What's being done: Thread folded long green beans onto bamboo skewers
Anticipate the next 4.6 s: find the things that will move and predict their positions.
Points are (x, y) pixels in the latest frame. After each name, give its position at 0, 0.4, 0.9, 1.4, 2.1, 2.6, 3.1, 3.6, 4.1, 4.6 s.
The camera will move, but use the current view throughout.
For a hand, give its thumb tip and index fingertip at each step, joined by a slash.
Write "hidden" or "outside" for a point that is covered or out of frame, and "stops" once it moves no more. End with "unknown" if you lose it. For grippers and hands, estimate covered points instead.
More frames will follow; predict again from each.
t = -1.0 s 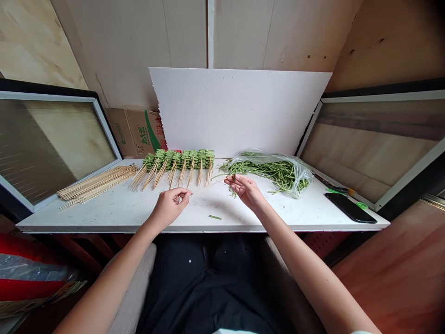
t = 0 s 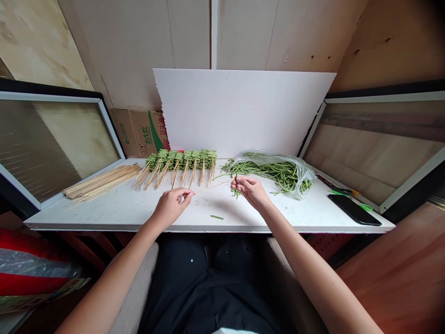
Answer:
short green bean piece: (236, 179) (235, 180) (222, 183) (223, 184) (219, 189) (213, 183) (212, 183) (214, 184) stops
short green bean piece: (217, 217) (217, 217) (217, 217) (217, 217) (217, 217) (217, 214) (224, 189) (237, 176) stops
right hand: (238, 178)/(235, 181) (237, 180)/(235, 182) (225, 189)/(223, 186) (224, 190)/(223, 188) (219, 196)/(219, 194) (216, 216)/(217, 211) (226, 190)/(227, 191) (240, 175)/(236, 175) stops

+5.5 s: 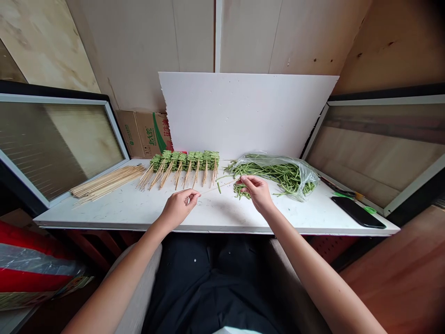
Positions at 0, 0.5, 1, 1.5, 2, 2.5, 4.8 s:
thin bamboo skewer: (217, 187) (218, 189) (218, 189) (221, 191) (220, 193) (216, 189) (201, 191)
short green bean piece: (219, 187) (219, 189) (221, 188) (222, 188) (222, 190) (217, 188) (198, 192)
short green bean piece: (241, 178) (239, 179) (224, 188) (224, 187) (224, 189) (219, 187) (200, 193)
left hand: (198, 196)/(199, 198) (198, 197)/(200, 199) (202, 197)/(204, 197) (202, 198)/(204, 199) (203, 199)/(206, 201) (200, 196)/(202, 197) (184, 198)/(185, 200)
right hand: (242, 178)/(240, 179) (240, 179)/(238, 181) (229, 187)/(225, 191) (224, 191)/(224, 193) (222, 193)/(223, 195) (233, 187)/(228, 187) (264, 164)/(262, 162)

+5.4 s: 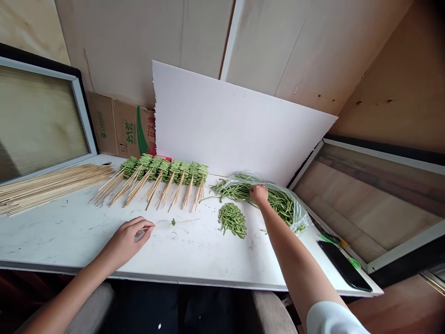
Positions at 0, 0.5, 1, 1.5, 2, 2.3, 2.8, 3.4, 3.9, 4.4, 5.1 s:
thin bamboo skewer: (175, 222) (173, 222) (167, 224) (152, 229) (152, 229) (152, 229) (152, 229) hidden hidden hidden hidden
short green bean piece: (172, 222) (171, 222) (166, 222) (150, 226) (150, 226) (150, 226) (150, 226) hidden hidden hidden hidden
short green bean piece: (175, 222) (173, 222) (168, 222) (152, 226) (152, 226) (152, 226) (152, 226) hidden hidden hidden hidden
long green bean: (249, 186) (243, 180) (257, 162) (235, 148) (147, 214) (121, 206) (134, 243) (118, 266) (118, 277) (119, 279) (125, 265)
left hand: (153, 230)/(153, 231) (151, 228)/(153, 229) (146, 227)/(149, 228) (132, 223)/(135, 220) (168, 211)/(175, 205) (124, 200)/(134, 195) (150, 221)/(150, 223) (179, 244)/(177, 243) (184, 249)/(185, 243) (187, 255)/(183, 259) (181, 240)/(183, 236)
right hand: (252, 191)/(250, 193) (252, 180)/(252, 182) (282, 133)/(279, 136) (265, 105)/(264, 111) (179, 167)/(179, 162) (197, 207)/(191, 197) (184, 240)/(186, 235) (187, 250)/(193, 231) (186, 255)/(186, 248) (183, 252)/(188, 255) (230, 214)/(232, 209)

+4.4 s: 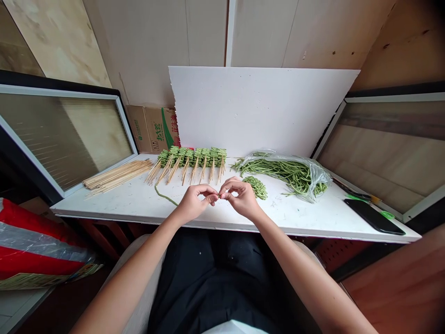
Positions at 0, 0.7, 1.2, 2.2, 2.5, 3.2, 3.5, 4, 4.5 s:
left hand: (220, 195)/(218, 200) (214, 192)/(215, 192) (215, 195)/(218, 190) (221, 198)/(219, 200) (221, 197)/(221, 203) (210, 189)/(215, 191) (214, 191)/(215, 192) (219, 195)/(213, 177) (218, 195)/(214, 182)
right hand: (218, 192)/(221, 196) (250, 177)/(253, 176) (257, 181)/(256, 180) (219, 196)/(219, 196) (226, 193)/(220, 197) (247, 174)/(247, 176) (253, 181)/(256, 183) (219, 200)/(216, 191) (257, 184)/(253, 186)

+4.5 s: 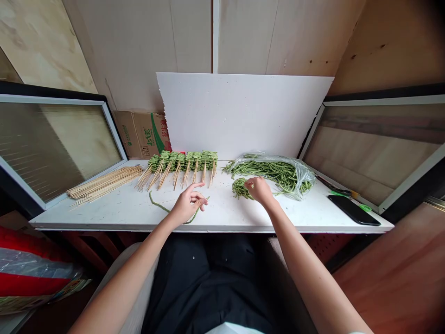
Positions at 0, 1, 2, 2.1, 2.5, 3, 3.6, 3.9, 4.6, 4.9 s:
left hand: (208, 198)/(204, 185) (207, 197)/(203, 185) (210, 203)/(209, 206) (210, 202)/(208, 207) (208, 199)/(207, 206) (204, 197)/(208, 195) (209, 202)/(207, 193) (208, 202)/(206, 200) (209, 202)/(208, 206) (211, 202)/(208, 206)
right hand: (247, 185)/(244, 187) (215, 194)/(212, 191) (209, 199)/(202, 202) (209, 197)/(205, 201) (213, 191)/(212, 196) (220, 196)/(220, 202) (208, 201)/(207, 200) (211, 196)/(210, 196) (207, 200)/(208, 202) (209, 200)/(209, 201)

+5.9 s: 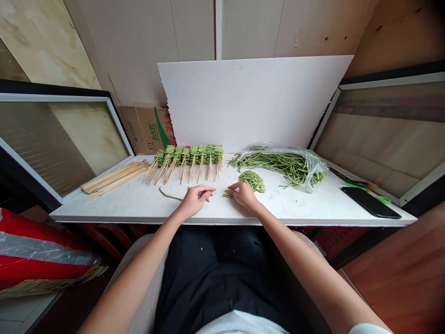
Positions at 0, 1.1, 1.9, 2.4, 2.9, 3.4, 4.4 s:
long green bean: (183, 200) (186, 198) (187, 198) (185, 198) (190, 198) stops
left hand: (213, 192)/(215, 191) (213, 195)/(213, 193) (214, 193)/(215, 195) (211, 193)/(214, 185) (213, 195)/(211, 183) (213, 195)/(216, 193) (213, 194)/(216, 202)
right hand: (229, 189)/(227, 190) (214, 196)/(214, 193) (220, 187)/(220, 187) (227, 181)/(227, 190) (218, 188)/(217, 189) (218, 193)/(210, 195) (220, 190)/(216, 195)

